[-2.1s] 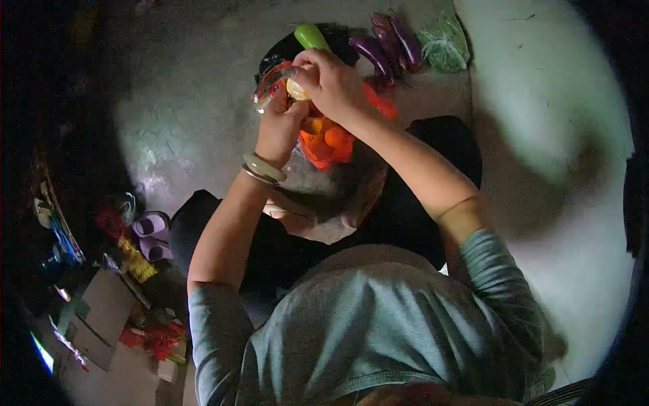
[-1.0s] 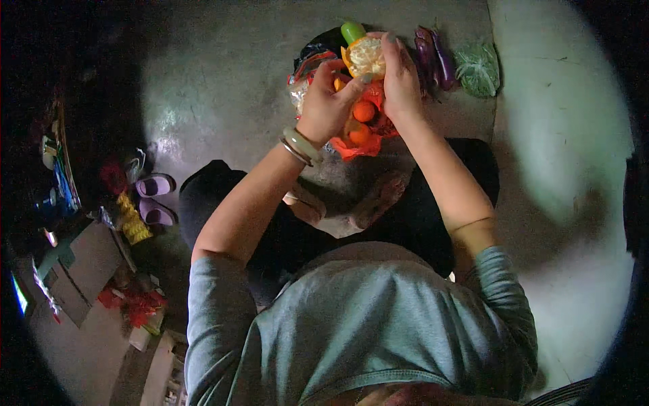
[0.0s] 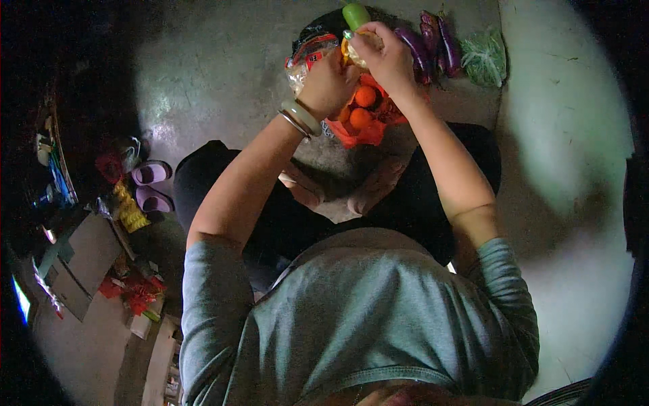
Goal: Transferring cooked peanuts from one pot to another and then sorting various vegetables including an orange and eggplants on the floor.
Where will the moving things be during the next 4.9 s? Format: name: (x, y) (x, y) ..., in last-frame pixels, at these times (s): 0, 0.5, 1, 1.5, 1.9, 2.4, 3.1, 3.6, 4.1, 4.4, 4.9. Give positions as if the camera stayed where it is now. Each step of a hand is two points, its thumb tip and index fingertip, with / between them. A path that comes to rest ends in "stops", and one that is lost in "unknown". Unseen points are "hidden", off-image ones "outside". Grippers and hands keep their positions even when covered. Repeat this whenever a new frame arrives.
peeled orange: (361, 49) (370, 53) (397, 49) (380, 63) (367, 69) (361, 66) (366, 67) (375, 64) (377, 57) (379, 64) (375, 74)
small piece of orange peel: hidden (346, 67) (344, 92) (343, 115) stops
left hand: (355, 67)/(347, 60) (346, 73)/(343, 65) (365, 94)/(366, 85) (363, 81)/(357, 56) (361, 88)/(352, 57) (348, 84)/(344, 56) (344, 74)/(342, 60) (362, 74)/(352, 57) (368, 83)/(358, 75) (369, 89)/(357, 68) (359, 71)/(345, 62)
right hand: (348, 38)/(360, 33) (375, 33)/(368, 34) (415, 26)/(394, 25) (396, 32)/(373, 36) (370, 39)/(369, 33) (364, 35)/(364, 28) (381, 28)/(355, 33) (381, 42)/(368, 39) (369, 41)/(365, 32) (374, 39)/(366, 32) (371, 39)/(361, 36)

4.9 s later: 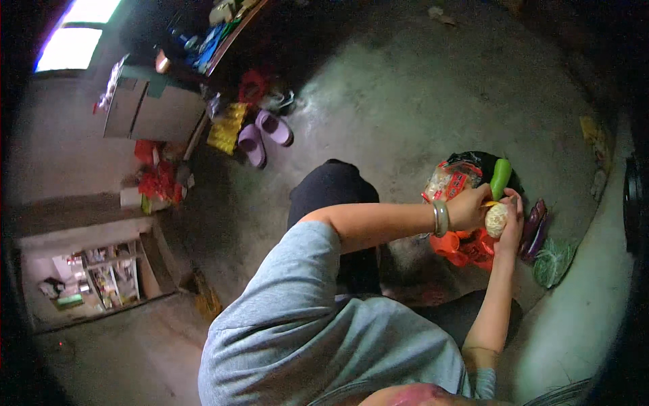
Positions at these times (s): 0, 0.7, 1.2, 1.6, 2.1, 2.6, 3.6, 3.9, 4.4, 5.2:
peeled orange: (497, 220) (495, 201) (495, 199) (496, 201) (509, 205) (529, 217) (491, 204) (472, 202) (456, 201) (460, 232)
large piece of orange peel: hidden (489, 199) (490, 195) (492, 196) (489, 198) (465, 224) hidden hidden (470, 222) (470, 222)
left hand: (492, 211)/(488, 199) (483, 202)/(489, 191) (489, 207)/(491, 196) (488, 208)/(493, 196) (484, 202)/(498, 191) (463, 225)/(470, 216) (481, 163)/(501, 192) (486, 170)/(499, 188) (473, 167)/(490, 183) (479, 213)/(488, 212)
right hand: (511, 198)/(506, 191) (510, 188)/(507, 185) (501, 186)/(505, 181) (501, 188)/(505, 180) (528, 195)/(516, 184) (546, 208)/(534, 198) (493, 202)/(512, 187) (498, 198)/(521, 183) (546, 216)/(553, 222) (501, 233)/(505, 238)

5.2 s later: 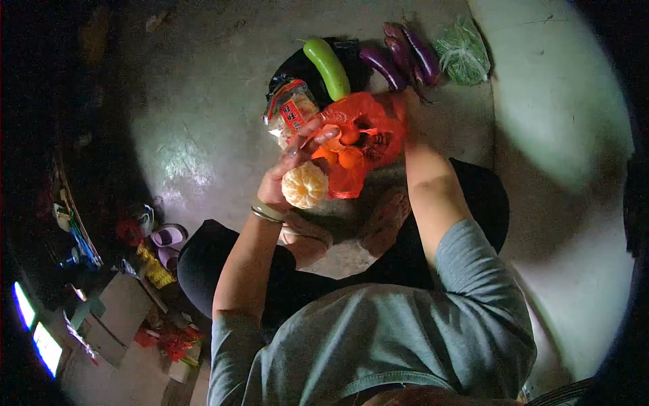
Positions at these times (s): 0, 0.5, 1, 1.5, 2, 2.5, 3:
peeled orange: (305, 186) (327, 163) (277, 165) (277, 200) (286, 201) stops
pair of purple eggplants: (384, 66) (352, 47) (272, 120) (286, 160) (292, 163) stops
bunch of purple eggplants: (413, 53) (413, 53) (413, 53) (413, 53) (407, 44) (409, 39) (405, 46)
left hand: (293, 154)/(318, 124) (303, 123)/(324, 107) (239, 125)/(275, 101) (249, 162)/(287, 134) (259, 166)/(292, 135) (259, 162)/(290, 135) (259, 164)/(295, 141)
right hand: (390, 90)/(399, 88) (386, 86)/(390, 78) (322, 155)/(293, 106) (386, 60)/(400, 55) (385, 57)/(401, 42) (393, 62)/(411, 36) (394, 65)/(408, 61)

